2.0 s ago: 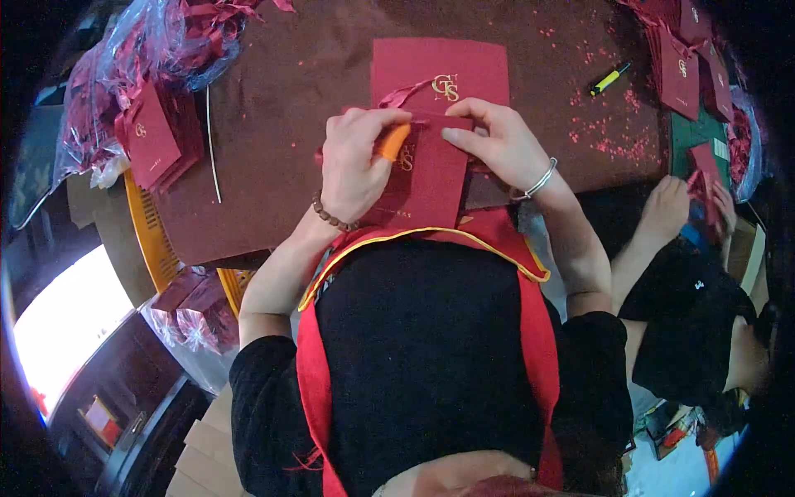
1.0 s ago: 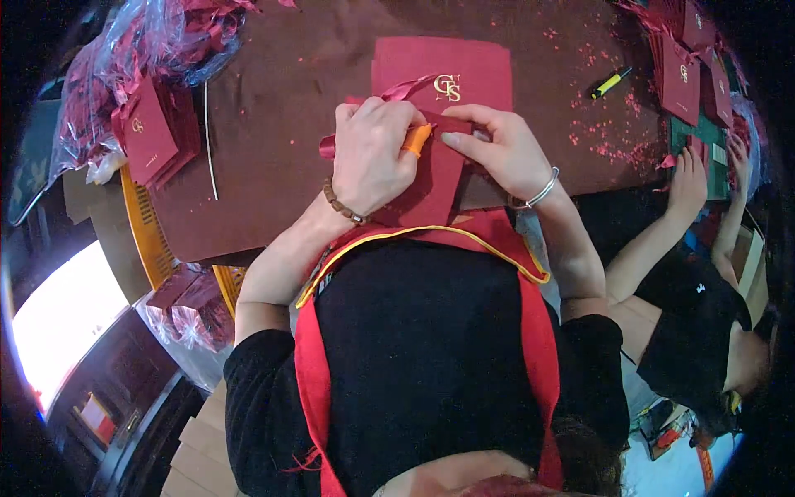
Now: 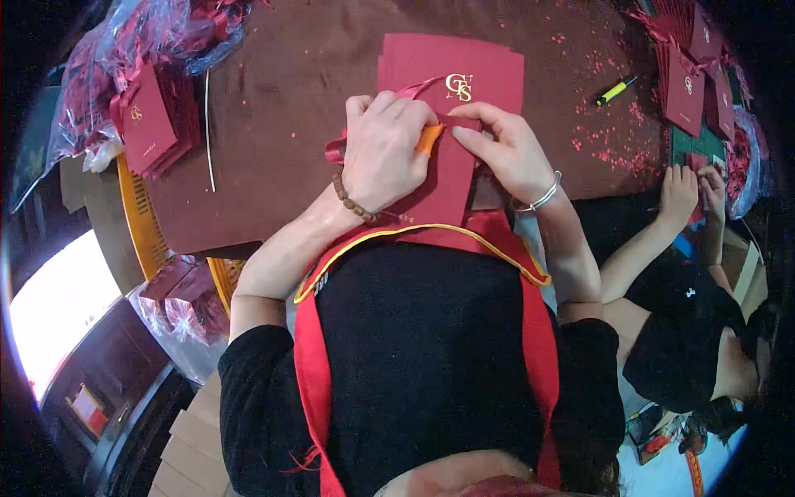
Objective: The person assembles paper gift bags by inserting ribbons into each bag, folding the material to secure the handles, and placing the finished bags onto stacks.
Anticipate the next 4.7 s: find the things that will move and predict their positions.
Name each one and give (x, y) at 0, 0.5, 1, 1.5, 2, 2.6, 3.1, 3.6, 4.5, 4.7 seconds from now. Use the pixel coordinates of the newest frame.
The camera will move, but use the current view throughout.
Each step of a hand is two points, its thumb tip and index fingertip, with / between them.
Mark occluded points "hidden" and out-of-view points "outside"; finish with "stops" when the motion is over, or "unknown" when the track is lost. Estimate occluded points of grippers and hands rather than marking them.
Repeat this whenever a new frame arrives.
red satin ribbon: (335, 150) (334, 156) (332, 162) (330, 168) (328, 161) (340, 153) (336, 142) (336, 147) (417, 100) (422, 112)
left hand: (429, 130)/(432, 125) (419, 144)/(420, 135) (417, 142)/(418, 134) (420, 144)/(422, 134) (415, 137)/(416, 128) (427, 134)/(431, 126) (421, 130)/(431, 114) (424, 135)/(430, 120) (427, 145)/(431, 119) (430, 140)/(429, 121)
right hand: (457, 133)/(449, 117) (453, 155)/(448, 135) (449, 151)/(445, 129) (452, 150)/(444, 134) (449, 147)/(441, 129) (456, 147)/(448, 129) (455, 136)/(449, 118) (455, 140)/(446, 120) (460, 150)/(452, 128) (457, 153)/(456, 132)

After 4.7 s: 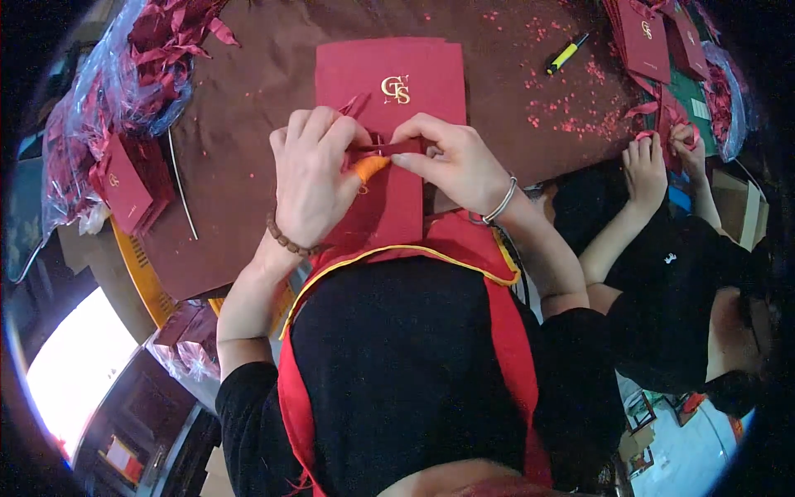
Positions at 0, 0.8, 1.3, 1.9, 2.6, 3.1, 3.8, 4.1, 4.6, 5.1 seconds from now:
red paper gift bag with gold logo: (368, 195) (365, 197) (358, 197) (359, 197) (359, 201) (386, 153) (305, 116) (350, 133) (386, 159) (389, 184)
red satin ribbon: (354, 130) (328, 185) (341, 202) (340, 202) (353, 180) (389, 71) (282, 43) (303, 62) (340, 77) (428, 87)
left hand: (370, 156)/(363, 138) (375, 136)/(370, 146) (343, 77)/(346, 76) (359, 100)/(368, 92) (368, 86)/(358, 82) (276, 35)/(295, 17) (261, 67)/(278, 54) (297, 102)/(290, 76) (347, 136)/(301, 76) (341, 143)/(331, 101)
right hand: (399, 163)/(396, 141) (397, 162)/(392, 145) (395, 163)/(393, 145) (398, 163)/(397, 147) (389, 188)/(387, 143) (444, 153)/(459, 95) (461, 102)/(476, 69) (450, 94)/(453, 64) (394, 131)/(372, 110) (388, 142)/(392, 121)

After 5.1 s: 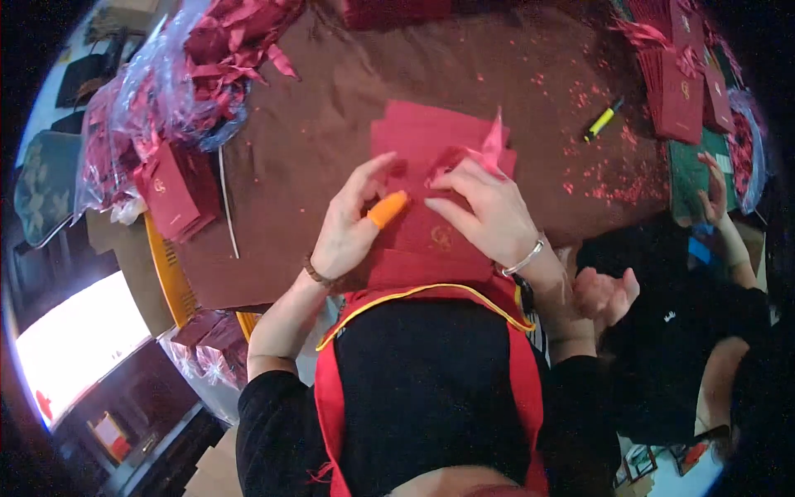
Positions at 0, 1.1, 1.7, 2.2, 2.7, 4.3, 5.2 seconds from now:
red paper gift bag with gold logo: (435, 242) (440, 241) (442, 244) (444, 246) (443, 244) (444, 246) (451, 250)
red satin ribbon: (478, 155) (474, 160) (477, 163) (478, 165) (479, 164) (484, 163) (494, 159)
red satin ribbon: hidden (341, 134) (343, 142) (345, 144) (345, 147) (346, 143) (356, 125)
left hand: (394, 197)/(388, 155) (365, 199)/(374, 185) (395, 214)/(407, 198) (407, 211)/(409, 201) (408, 206)/(407, 201) (400, 216)/(410, 204) (407, 210)/(416, 197)
right hand: (438, 203)/(443, 184) (435, 194)/(434, 186) (434, 204)/(435, 185) (436, 212)/(428, 188) (435, 212)/(428, 189) (434, 214)/(427, 193) (439, 218)/(429, 196)

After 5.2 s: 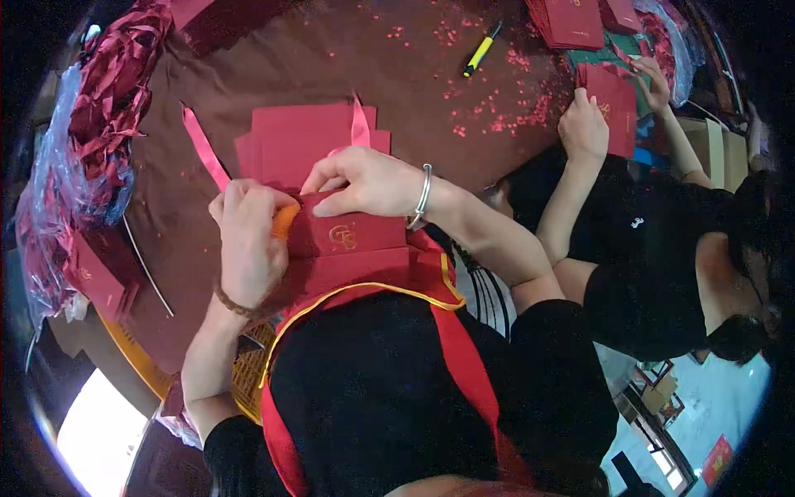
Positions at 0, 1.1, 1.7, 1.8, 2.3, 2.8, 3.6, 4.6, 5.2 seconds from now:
red paper gift bag with gold logo: (344, 242) (337, 241) (337, 244) (330, 249) (325, 254) (327, 252) (303, 271) (307, 261) (319, 245)
red satin ribbon: (358, 134) (351, 141) (357, 138) (355, 139) (328, 150) (330, 164) (302, 193) (292, 182) (310, 165)
red satin ribbon: (209, 157) (215, 174) (211, 169) (209, 169) (205, 155) (206, 170) (213, 184) (201, 209) (207, 206)
left hand: (285, 218)/(287, 203) (300, 224)/(295, 215) (289, 227)/(294, 214) (286, 230)/(292, 217) (274, 234)/(262, 219) (271, 230)/(270, 217) (275, 234)/(269, 233) (264, 240)/(256, 233) (264, 230)/(262, 220)
right hand: (319, 215)/(307, 196) (319, 210)/(305, 195) (318, 211)/(305, 195) (314, 218)/(301, 199) (294, 224)/(287, 215) (308, 231)/(302, 211) (304, 249)/(295, 242) (323, 237)/(308, 217) (346, 207)/(346, 184)

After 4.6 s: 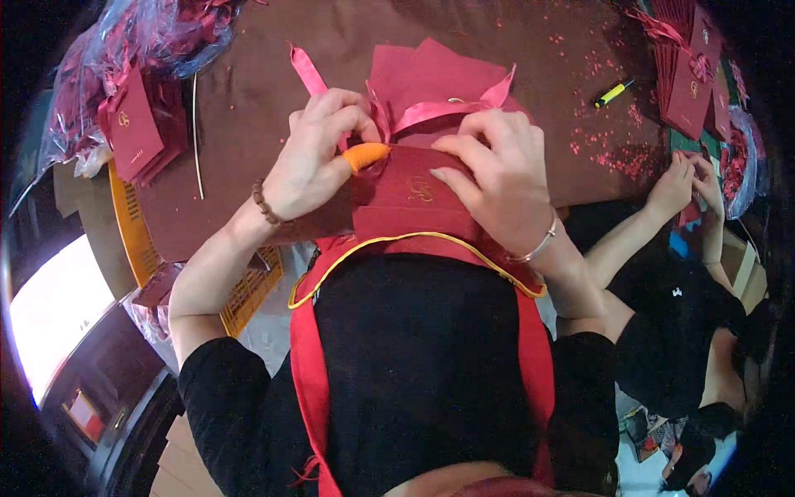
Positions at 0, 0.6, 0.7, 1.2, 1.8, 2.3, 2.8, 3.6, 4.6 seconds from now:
red paper gift bag with gold logo: (417, 193) (420, 185) (420, 179) (429, 154) (427, 156) (424, 170) (420, 173) (422, 196) (416, 197)
red satin ribbon: (441, 109) (447, 106) (446, 97) (459, 69) (461, 73) (455, 83) (447, 82) (446, 101) (447, 101)
red satin ribbon: (318, 89) (324, 91) (318, 91) (318, 123) (353, 114) (339, 136) (333, 139) (338, 160) hidden
left hand: (374, 153)/(369, 141) (376, 143)/(378, 133) (368, 130)/(374, 99) (229, 154)/(237, 136) (259, 129)/(280, 101) (424, 150)/(431, 134) (428, 150)/(434, 138) (428, 165)/(446, 135) (429, 167)/(423, 146)
right hand: (443, 177)/(444, 150) (464, 161)/(473, 140) (465, 153)/(473, 137) (476, 123)/(484, 108) (484, 125)/(485, 109) (478, 138)/(475, 122) (466, 146)/(464, 124) (461, 169)/(450, 156) (453, 171)/(452, 158)

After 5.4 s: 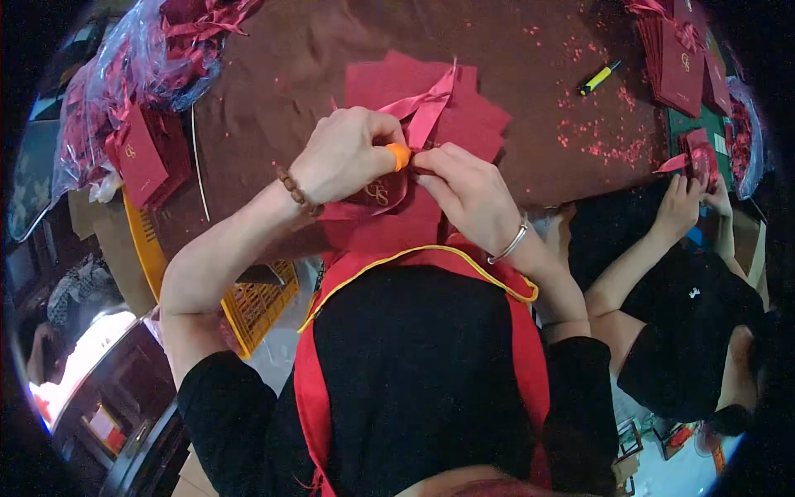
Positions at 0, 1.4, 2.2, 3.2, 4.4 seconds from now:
red paper gift bag with gold logo: (383, 203) (378, 207) (378, 202) (399, 197) (357, 155)
red satin ribbon: (416, 103) (411, 111) (414, 117) (402, 98) (347, 72)
red satin ribbon: (348, 209) (348, 191) (383, 128) (386, 156) (351, 104)
left hand: (399, 155)/(397, 153) (351, 121)/(370, 101) (363, 42)/(376, 38) (327, 153)/(332, 124) (298, 177)/(273, 129)
right hand: (424, 179)/(419, 164) (426, 181)/(424, 163) (418, 195)/(421, 145) (425, 152)/(441, 133) (475, 119)/(467, 97)

